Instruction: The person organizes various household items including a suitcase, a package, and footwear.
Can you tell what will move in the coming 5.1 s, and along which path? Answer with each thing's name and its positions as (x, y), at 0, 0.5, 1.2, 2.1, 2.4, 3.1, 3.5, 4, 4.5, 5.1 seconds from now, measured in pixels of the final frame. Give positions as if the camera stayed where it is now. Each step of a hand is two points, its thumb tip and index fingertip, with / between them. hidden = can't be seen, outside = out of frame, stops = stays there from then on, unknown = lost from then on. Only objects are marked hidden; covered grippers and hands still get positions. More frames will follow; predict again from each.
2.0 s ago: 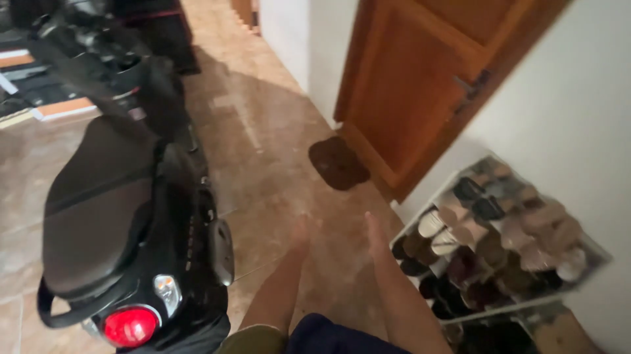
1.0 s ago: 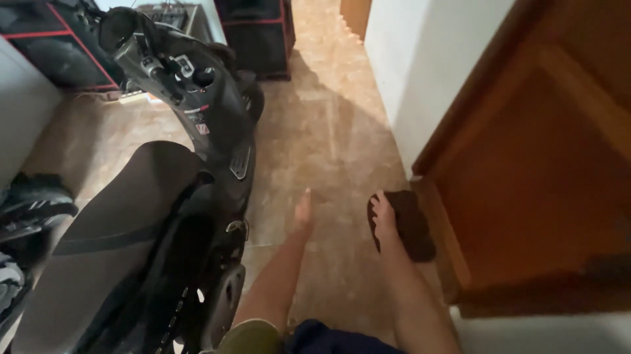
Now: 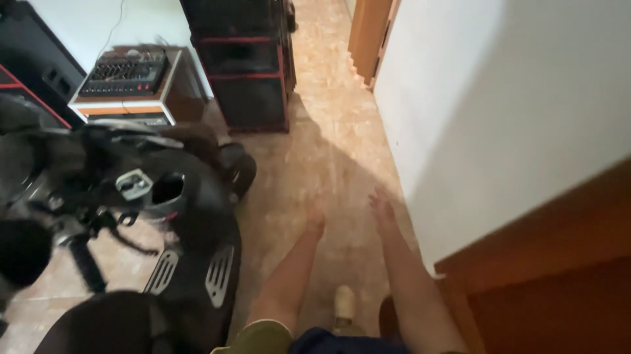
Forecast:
left hand: (317, 200)/(317, 198) (334, 120)/(336, 120) (333, 56)/(333, 59) (329, 2)/(329, 9) outside outside outside outside outside outside
right hand: (379, 189)/(376, 188) (378, 113)/(376, 120) (368, 49)/(367, 58) outside/(363, 1) outside outside outside outside outside outside

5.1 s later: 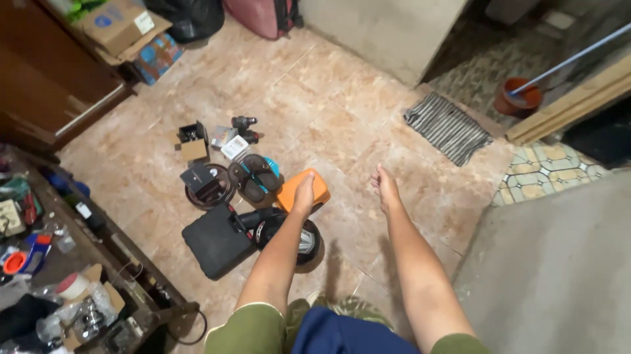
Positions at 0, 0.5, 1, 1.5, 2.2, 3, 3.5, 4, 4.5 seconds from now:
black slide sandal: (256, 217) (256, 217) (256, 217) (256, 217) (256, 217) (258, 225) (261, 225) (264, 222) (271, 218)
glossy black motorcycle helmet: (291, 241) (291, 241) (291, 241) (291, 241) (287, 243) (284, 256) (283, 256) (285, 253) (281, 249)
left hand: (311, 174)/(315, 173) (276, 185)/(280, 183) (258, 234)/(260, 232) (260, 232)/(260, 232) (262, 231)/(260, 231) (258, 251)/(254, 251) (254, 247)/(250, 248) (257, 242)/(253, 242) (268, 243)/(262, 243)
right hand: (379, 165)/(377, 167) (329, 157)/(327, 161) (300, 184)/(300, 188) (281, 198)/(282, 201) (274, 218)/(274, 218) (266, 223)/(267, 220) (274, 220)/(274, 220) (272, 219)/(274, 220) (277, 213)/(280, 214)

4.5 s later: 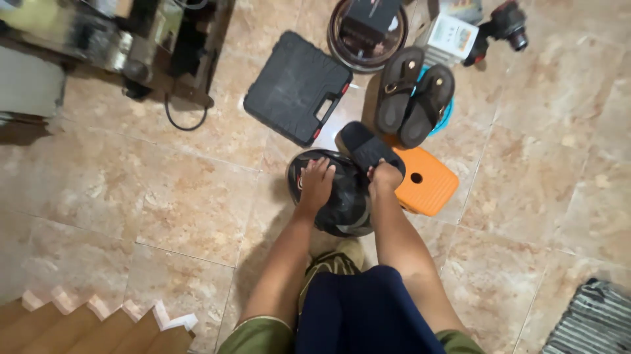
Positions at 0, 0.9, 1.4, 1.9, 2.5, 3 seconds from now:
black slide sandal: (371, 152) (221, 163) outside outside outside outside
glossy black motorcycle helmet: (333, 193) (328, 249) hidden hidden hidden hidden
left hand: (333, 171)/(329, 160) (162, 195)/(138, 181) outside outside outside outside
right hand: (381, 158)/(381, 161) (255, 141)/(259, 148) outside outside outside outside

